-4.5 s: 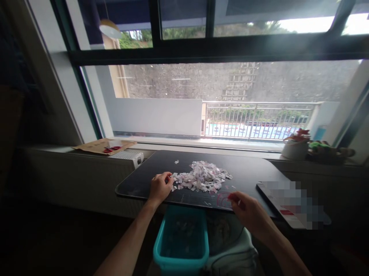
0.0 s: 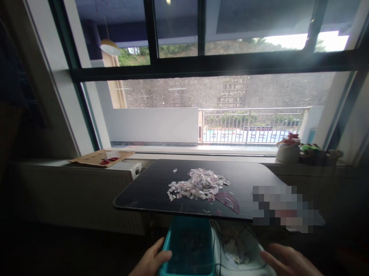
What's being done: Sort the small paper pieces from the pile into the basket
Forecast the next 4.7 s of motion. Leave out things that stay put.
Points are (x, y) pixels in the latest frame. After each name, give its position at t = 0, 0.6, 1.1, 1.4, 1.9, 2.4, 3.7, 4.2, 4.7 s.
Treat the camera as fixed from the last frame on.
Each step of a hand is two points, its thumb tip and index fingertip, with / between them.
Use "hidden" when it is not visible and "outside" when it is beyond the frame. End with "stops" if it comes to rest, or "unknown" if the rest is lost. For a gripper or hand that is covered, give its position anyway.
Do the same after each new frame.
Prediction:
pink transparent protractor: (228, 201) (225, 197) (224, 197) (234, 190) (234, 188) (231, 199) (219, 203) (211, 203) (203, 206)
left hand: (171, 250)/(179, 238) (166, 250)/(169, 233) (162, 179)/(163, 177) (167, 187)/(168, 181) (167, 188)/(166, 183) (167, 188)/(167, 185) stops

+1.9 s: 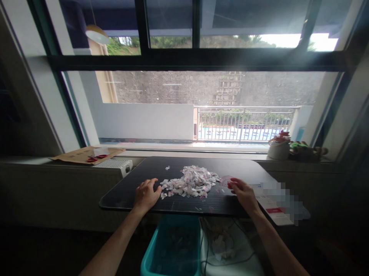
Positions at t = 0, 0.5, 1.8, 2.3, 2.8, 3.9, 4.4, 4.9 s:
pink transparent protractor: (227, 185) (223, 196) (212, 200) (203, 201) (195, 204) (211, 186) (211, 188) (210, 191)
right hand: (232, 182)/(231, 180) (228, 191)/(226, 189) (218, 195)/(216, 187) (210, 196)/(207, 188) (203, 196)/(201, 188) (217, 186)/(216, 178) (219, 190)/(217, 181) (217, 192)/(214, 183)

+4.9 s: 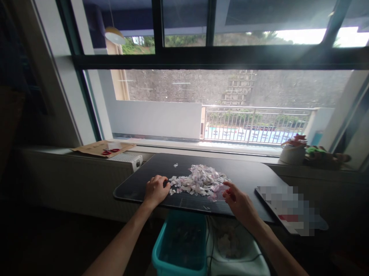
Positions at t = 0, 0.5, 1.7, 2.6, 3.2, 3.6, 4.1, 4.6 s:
pink transparent protractor: (219, 190) (218, 190) (226, 195) (227, 204) (224, 198) (215, 188) (225, 193) (232, 192)
right hand: (225, 191)/(222, 183) (227, 193)/(222, 184) (232, 195)/(228, 185) (234, 202)/(228, 191) (231, 198)/(225, 187) (222, 190)/(217, 180) (231, 192)/(226, 182) (239, 193)/(235, 183)

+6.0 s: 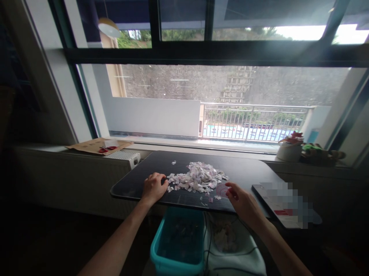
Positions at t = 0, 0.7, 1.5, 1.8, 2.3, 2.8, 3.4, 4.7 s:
pink transparent protractor: (223, 191) (226, 196) (230, 205) (230, 209) (229, 206) (226, 206) (223, 198) (220, 198)
small paper piece: (218, 198) (220, 201) (223, 209) (222, 212) hidden hidden hidden hidden
right hand: (230, 192)/(225, 186) (233, 197)/(230, 195) (239, 207)/(236, 206) (240, 210)/(236, 209) (237, 206)/(233, 205) (238, 209)/(233, 208) (231, 202)/(226, 198) (224, 201)/(220, 193)

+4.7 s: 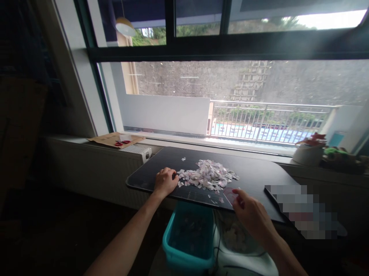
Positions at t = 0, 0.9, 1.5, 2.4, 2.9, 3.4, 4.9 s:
pink transparent protractor: (230, 196) (220, 199) (226, 203) (210, 198) (212, 194) (210, 195) (220, 197)
right hand: (234, 200)/(229, 192) (226, 202)/(223, 191) (232, 205)/(228, 192) (218, 198)/(212, 186) (219, 195)/(210, 184) (217, 196)/(208, 186) (228, 198)/(218, 188)

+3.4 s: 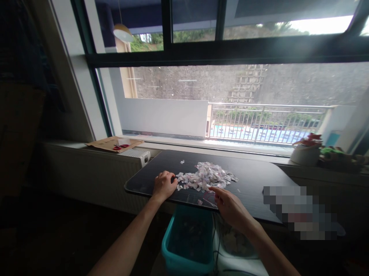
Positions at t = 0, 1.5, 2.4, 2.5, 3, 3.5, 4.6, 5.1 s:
pink transparent protractor: (210, 198) (219, 200) (227, 196) (228, 196) (229, 198) (236, 200) (239, 198) (239, 204)
small paper piece: (199, 202) hidden (219, 198) (222, 198) (224, 198) (226, 198) (230, 199) (230, 200)
right hand: (217, 198)/(207, 189) (227, 200)/(217, 191) (234, 196)/(224, 187) (236, 196)/(226, 187) (238, 198)/(229, 188) (243, 200)/(236, 190) (249, 199)/(241, 189) (248, 203)/(239, 193)

